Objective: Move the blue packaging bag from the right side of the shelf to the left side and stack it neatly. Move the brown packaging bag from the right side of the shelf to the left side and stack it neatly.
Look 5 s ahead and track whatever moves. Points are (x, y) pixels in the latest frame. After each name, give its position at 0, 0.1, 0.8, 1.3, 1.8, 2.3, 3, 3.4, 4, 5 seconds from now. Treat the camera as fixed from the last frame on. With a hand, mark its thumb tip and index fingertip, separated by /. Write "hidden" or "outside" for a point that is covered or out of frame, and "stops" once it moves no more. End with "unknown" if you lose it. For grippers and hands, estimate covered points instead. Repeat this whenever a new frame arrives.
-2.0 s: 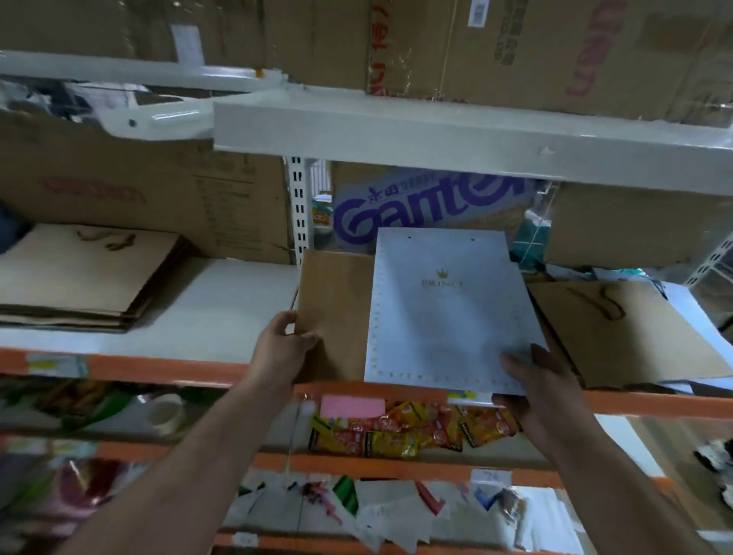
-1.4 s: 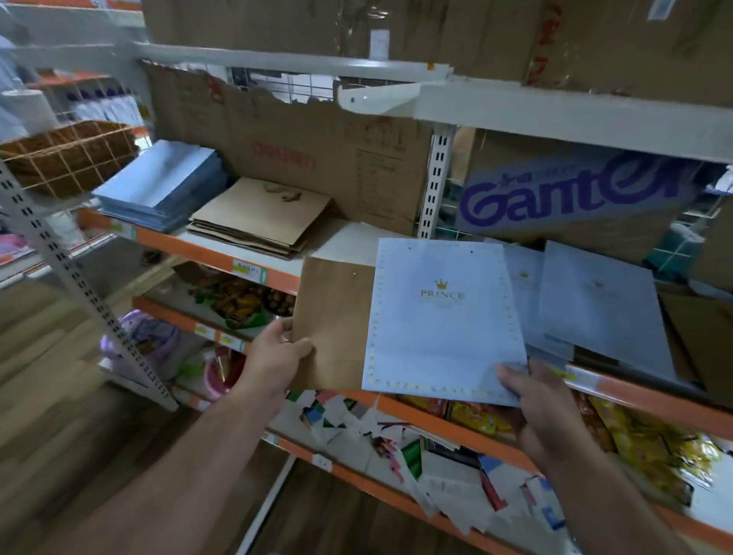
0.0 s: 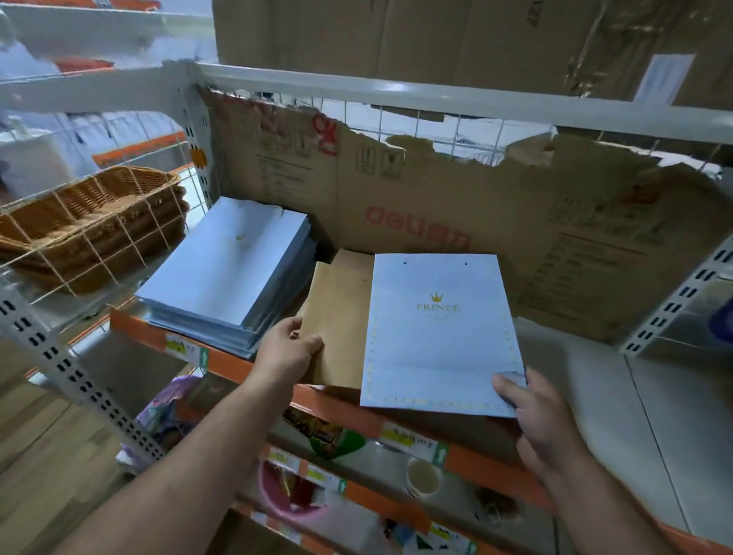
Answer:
plain brown paper bag: (341, 324) (343, 315) (360, 294) (416, 308) stops
light blue Prince paper bag: (439, 330) (438, 328) (425, 329) (396, 330) (308, 304) (250, 267) (249, 257) (233, 256) (239, 253) (239, 253)
left hand: (319, 334)/(311, 321) (319, 321)/(311, 307) (327, 341)/(342, 307) (281, 353)/(289, 314) (174, 346)/(173, 311) (143, 360)/(160, 308) (154, 357)/(168, 311) (150, 351)/(168, 308) (138, 360)/(162, 318) outside
right hand: (491, 379)/(484, 364) (484, 372)/(477, 356) (437, 374)/(433, 358) (411, 382)/(405, 364) (315, 348)/(308, 333) (240, 305)/(237, 296) (229, 282)/(264, 271) (168, 304)/(209, 266) (176, 318)/(211, 293) outside

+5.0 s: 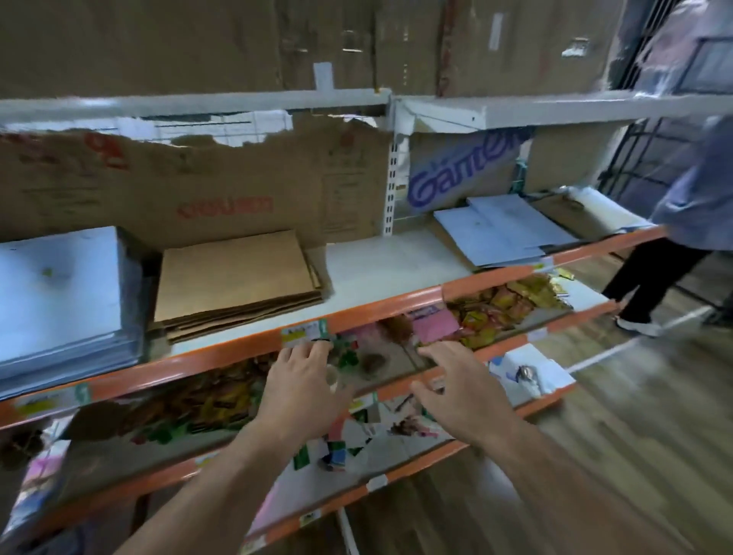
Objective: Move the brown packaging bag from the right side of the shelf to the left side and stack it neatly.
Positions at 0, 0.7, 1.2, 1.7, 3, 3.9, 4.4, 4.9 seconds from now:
light blue Prince paper bag: (521, 220) (521, 220) (521, 220) (527, 219) (517, 222) (541, 242) (555, 234) (544, 226)
brown paper bag with twisted cord handle: (569, 215) (569, 215) (569, 215) (584, 217) (574, 206) (600, 205) (619, 176) (580, 183)
left hand: (356, 372)/(333, 335) (540, 291)/(521, 275) (557, 245)/(539, 239) (547, 233)/(521, 225) (510, 232)/(509, 228) (526, 246)/(521, 245) (550, 241)/(546, 242) (547, 241)/(544, 236)
right hand: (412, 379)/(415, 352) (574, 298)/(572, 288) (587, 248)/(584, 243) (608, 230)/(607, 232) (597, 213)/(591, 210) (615, 212)/(613, 207) (638, 184)/(630, 183) (607, 191)/(605, 187)

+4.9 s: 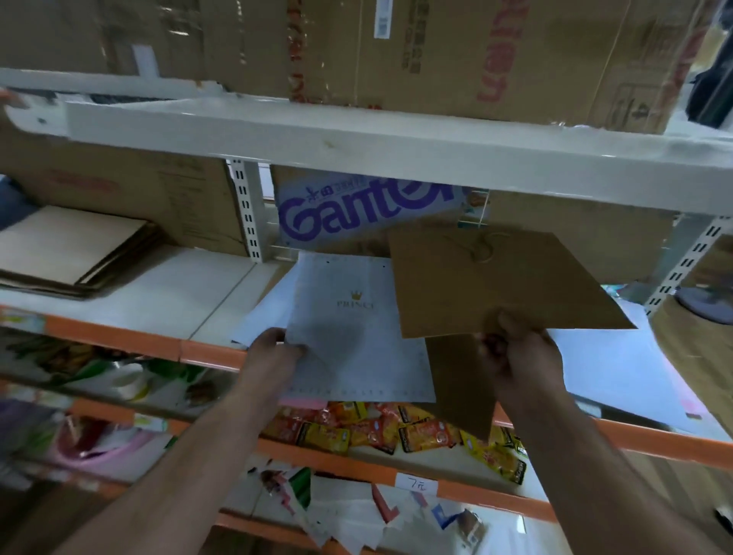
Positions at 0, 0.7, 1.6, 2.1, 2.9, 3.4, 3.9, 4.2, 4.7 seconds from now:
light blue Prince paper bag: (355, 327) (58, 357) outside outside outside outside outside (10, 234) (23, 236)
brown paper bag with twisted cord handle: (498, 283) (184, 282) (50, 229) (68, 224) (98, 247) (105, 248) stops
left hand: (300, 349)/(303, 341) outside outside outside outside outside outside outside outside
right hand: (496, 316)/(498, 306) (143, 322)/(145, 316) (5, 247)/outside outside (19, 263)/(13, 274) outside outside stops

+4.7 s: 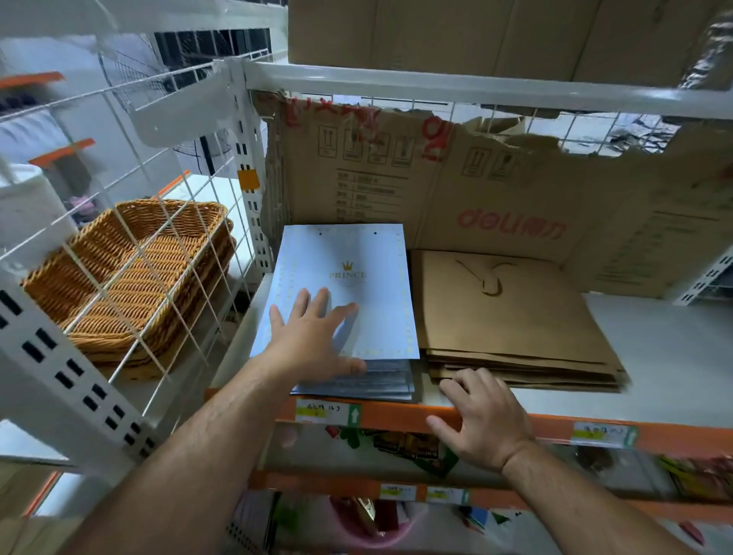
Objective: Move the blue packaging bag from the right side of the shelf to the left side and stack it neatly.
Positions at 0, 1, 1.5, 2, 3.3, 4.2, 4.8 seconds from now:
light blue Prince paper bag: (342, 291) (345, 262) stops
left hand: (366, 362)/(353, 299) (534, 450)/(530, 393) outside outside outside outside outside
right hand: (428, 420)/(444, 398) (580, 486)/(582, 455) outside outside outside outside outside

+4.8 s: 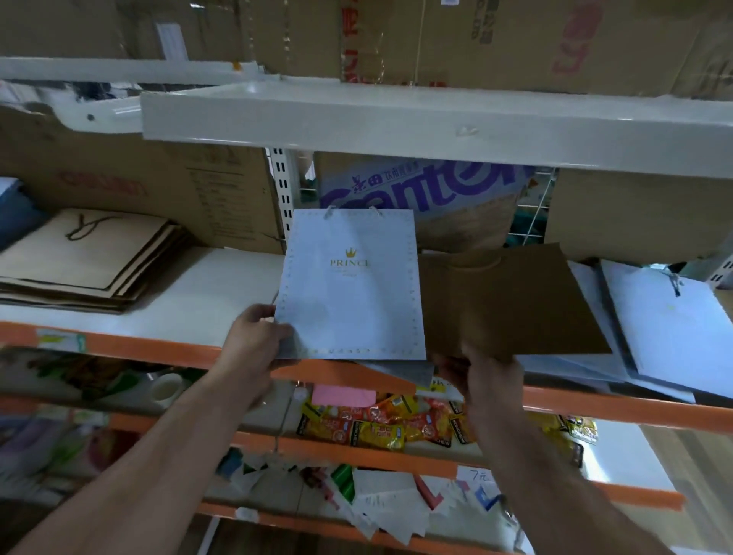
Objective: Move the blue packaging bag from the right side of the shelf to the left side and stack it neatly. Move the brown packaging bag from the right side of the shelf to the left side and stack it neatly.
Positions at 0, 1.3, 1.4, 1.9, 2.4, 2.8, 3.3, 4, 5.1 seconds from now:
light blue Prince bag with white handle: (350, 284) outside outside outside outside outside outside outside (1, 238)
brown paper bag with curved cord handle: (507, 303) (139, 298) (134, 292) (129, 251) stops
left hand: (289, 332)/(287, 314) outside outside outside outside outside outside outside outside
right hand: (459, 345)/(461, 335) (17, 375)/(7, 383) (15, 360)/(5, 363) (35, 282)/(46, 287) (20, 266)/(25, 271) (18, 267)/(5, 276) outside outside outside

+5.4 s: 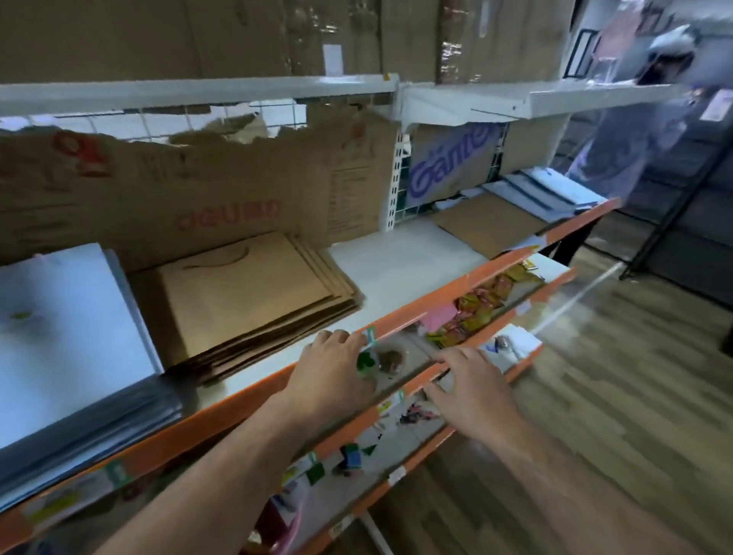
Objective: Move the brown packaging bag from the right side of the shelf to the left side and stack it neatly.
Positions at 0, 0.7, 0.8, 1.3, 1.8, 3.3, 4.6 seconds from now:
light blue Prince bag with white handle: (564, 185) (564, 185) (564, 185) (564, 185) (564, 185) (572, 177) (531, 176)
left hand: (375, 374)/(369, 336) (565, 310)/(547, 282) (566, 303)/(548, 277) (554, 243)/(542, 229) (559, 224)/(548, 216) (584, 202)/(567, 191) (526, 228)/(507, 219)
right hand: (423, 378)/(430, 352) (595, 315)/(591, 304) (597, 310)/(593, 299) (580, 247)/(578, 241) (581, 224)/(578, 221) (591, 182)/(595, 187) (560, 193)/(552, 197)

